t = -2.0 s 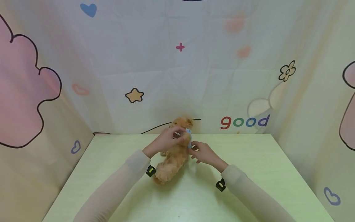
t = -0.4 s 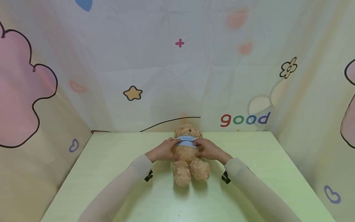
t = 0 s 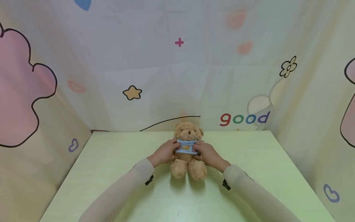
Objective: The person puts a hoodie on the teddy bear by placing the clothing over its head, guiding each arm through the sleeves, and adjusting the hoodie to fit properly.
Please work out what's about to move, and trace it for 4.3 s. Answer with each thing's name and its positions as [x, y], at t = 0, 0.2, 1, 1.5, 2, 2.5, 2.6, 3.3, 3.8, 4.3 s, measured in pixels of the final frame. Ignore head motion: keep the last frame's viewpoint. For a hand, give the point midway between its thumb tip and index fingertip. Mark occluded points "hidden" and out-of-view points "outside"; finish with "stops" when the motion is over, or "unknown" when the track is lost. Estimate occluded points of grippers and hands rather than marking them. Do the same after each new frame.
left hand: [180, 151] [180, 151] [176, 151] [175, 151] [176, 152] [177, 150] [177, 150] [174, 151] [176, 151] [173, 149]

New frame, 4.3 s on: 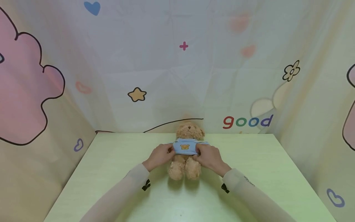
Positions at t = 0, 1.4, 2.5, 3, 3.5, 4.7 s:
tan teddy bear: [186, 150] [190, 151] [186, 155] [186, 155] [182, 157] [182, 157]
small light blue hoodie: [185, 147] [186, 147] [183, 151] [183, 151] [179, 153] [180, 154]
right hand: [197, 152] [195, 149] [190, 150] [189, 150] [184, 151] [186, 151]

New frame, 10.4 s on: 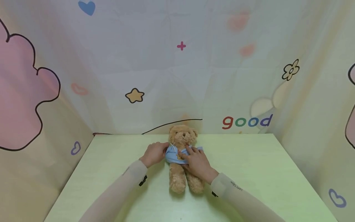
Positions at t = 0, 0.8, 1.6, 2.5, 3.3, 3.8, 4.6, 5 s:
small light blue hoodie: [177, 155] [176, 156] [178, 156] [178, 155] [178, 156] [177, 156] [185, 152] [188, 153]
left hand: [169, 147] [168, 150] [170, 156] [169, 148] [170, 152] [169, 148] [183, 151] [187, 155]
right hand: [181, 155] [181, 157] [181, 157] [182, 157] [181, 157] [182, 157] [187, 151] [202, 145]

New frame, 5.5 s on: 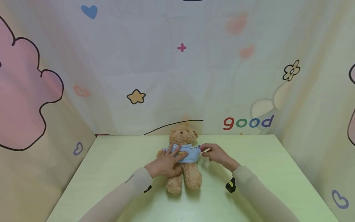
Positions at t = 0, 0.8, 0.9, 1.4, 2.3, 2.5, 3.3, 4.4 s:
right hand: [200, 149] [200, 149] [200, 148] [200, 150] [200, 156] [199, 156] [199, 155] [201, 159]

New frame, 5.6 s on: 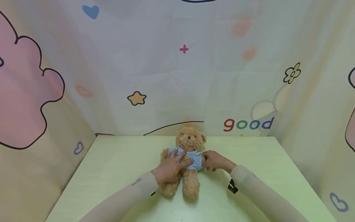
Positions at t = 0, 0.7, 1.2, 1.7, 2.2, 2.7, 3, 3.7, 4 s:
small light blue hoodie: [189, 158] [189, 158] [189, 158] [188, 153] [187, 154] [185, 161] [185, 160] [186, 152] [184, 152]
left hand: [189, 164] [189, 164] [189, 162] [182, 154] [182, 160] [180, 169] [179, 163] [176, 141] [179, 138]
right hand: [203, 160] [201, 158] [206, 151] [194, 158] [191, 159] [190, 170] [192, 166] [193, 155] [191, 152]

